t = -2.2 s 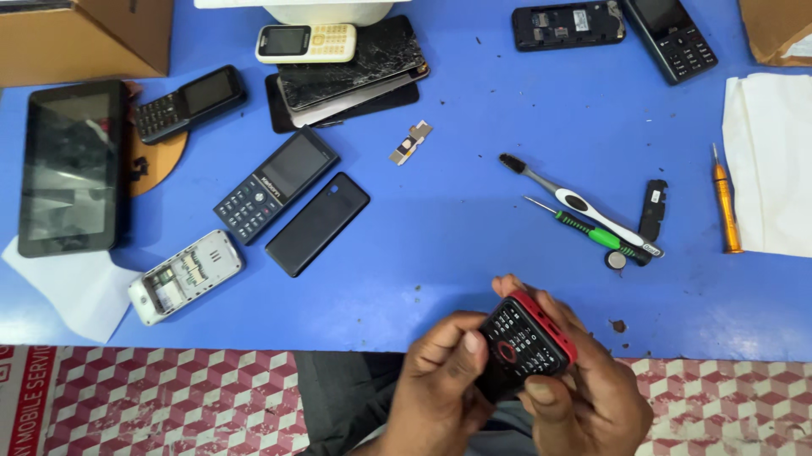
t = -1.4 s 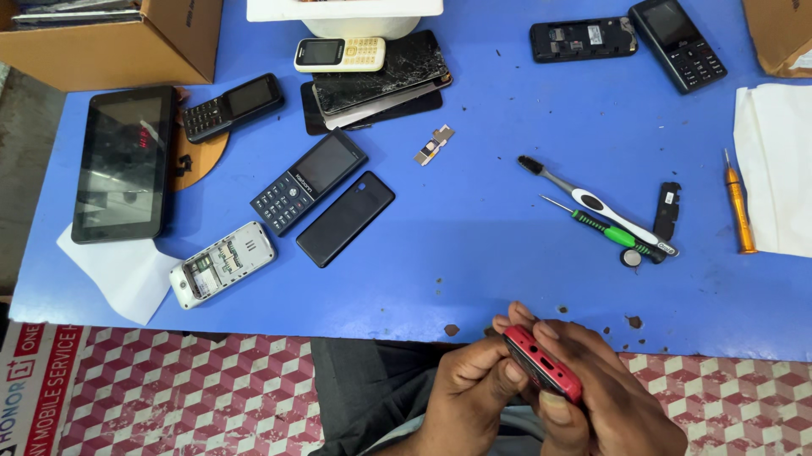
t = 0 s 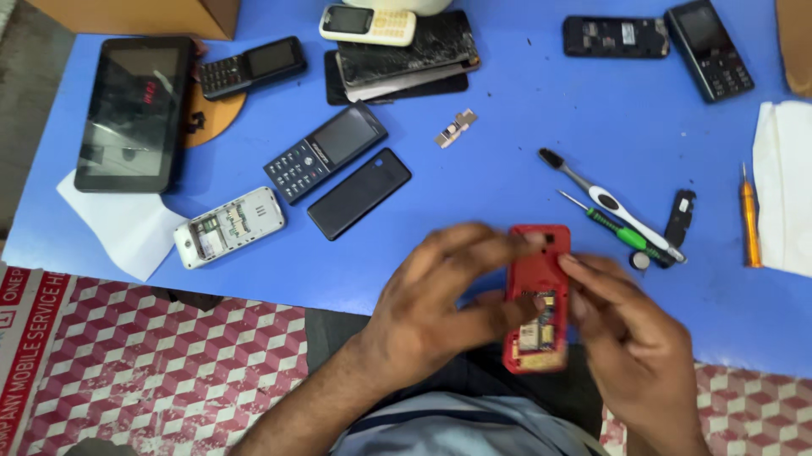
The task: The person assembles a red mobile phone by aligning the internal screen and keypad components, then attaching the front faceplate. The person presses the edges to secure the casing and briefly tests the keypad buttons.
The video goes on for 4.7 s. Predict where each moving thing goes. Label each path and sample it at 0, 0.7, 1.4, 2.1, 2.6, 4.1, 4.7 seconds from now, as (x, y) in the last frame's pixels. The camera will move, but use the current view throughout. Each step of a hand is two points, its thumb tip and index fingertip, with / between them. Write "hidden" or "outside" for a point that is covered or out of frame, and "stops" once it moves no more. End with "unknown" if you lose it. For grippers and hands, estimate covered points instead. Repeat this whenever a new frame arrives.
red and black keypad phone: (537, 299) (549, 352) (554, 342) (549, 333) (528, 326) (504, 264) (510, 262)
left hand: (500, 320)/(510, 308) (528, 367)/(522, 360) (525, 365)/(518, 351) (545, 377)/(535, 365) (551, 372)/(560, 374) (458, 310)/(471, 244) (465, 301)/(475, 247)
right hand: (575, 308)/(569, 263) (584, 351)/(578, 341) (591, 325)/(577, 321) (579, 331)/(570, 312) (555, 338)/(552, 315) (551, 261)/(556, 233) (556, 260)/(562, 230)

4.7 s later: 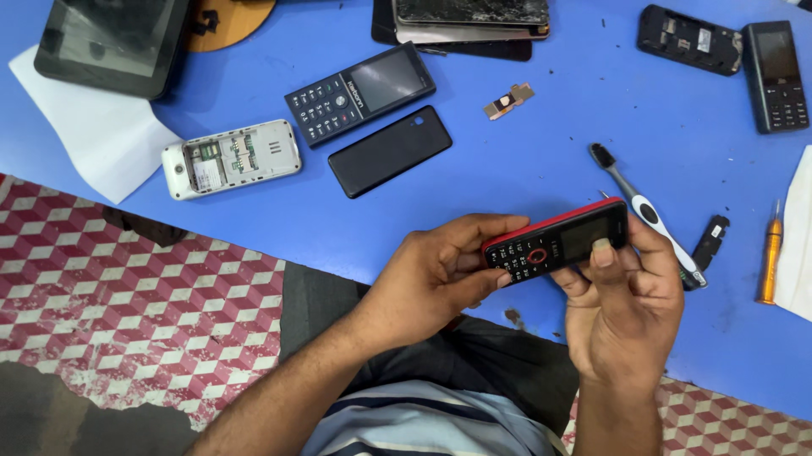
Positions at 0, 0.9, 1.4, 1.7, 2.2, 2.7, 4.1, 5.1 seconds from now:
red and black keypad phone: (556, 243) (531, 224) (532, 220) (532, 218) (549, 258) (549, 268) (539, 310) (530, 260)
left hand: (502, 277)/(520, 221) (518, 268)/(522, 233) (507, 254)/(535, 211) (511, 256)/(532, 208) (528, 299)/(549, 249) (526, 304)/(545, 265) (486, 295)/(550, 279) (521, 292)/(544, 253)
right hand: (607, 248)/(616, 217) (643, 248)/(624, 209) (644, 248)/(627, 209) (632, 247)/(622, 209) (587, 254)/(603, 219) (595, 254)/(597, 233) (554, 356)/(578, 315) (675, 301)/(638, 258)

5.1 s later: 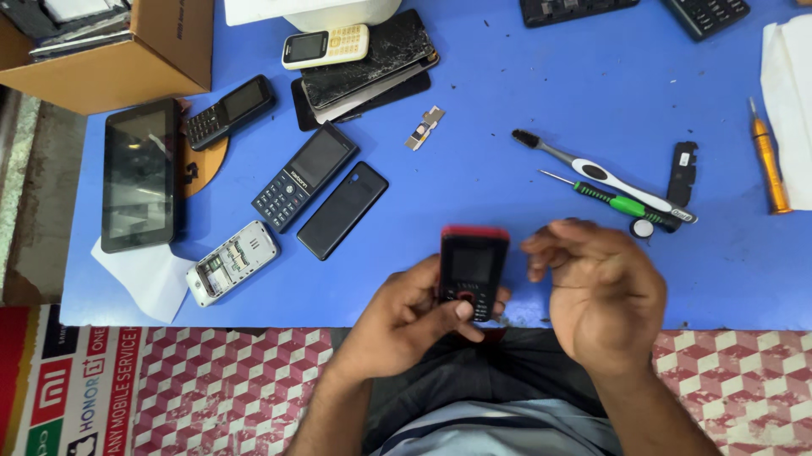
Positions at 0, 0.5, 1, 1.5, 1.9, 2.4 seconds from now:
red and black keypad phone: (471, 272) (406, 245) (385, 272) (413, 265) (417, 278) (423, 272)
left hand: (469, 305)/(485, 261) (420, 291)/(391, 213) (376, 294)/(374, 251) (407, 317)/(394, 244) (400, 303)/(398, 263) (383, 277)/(380, 248)

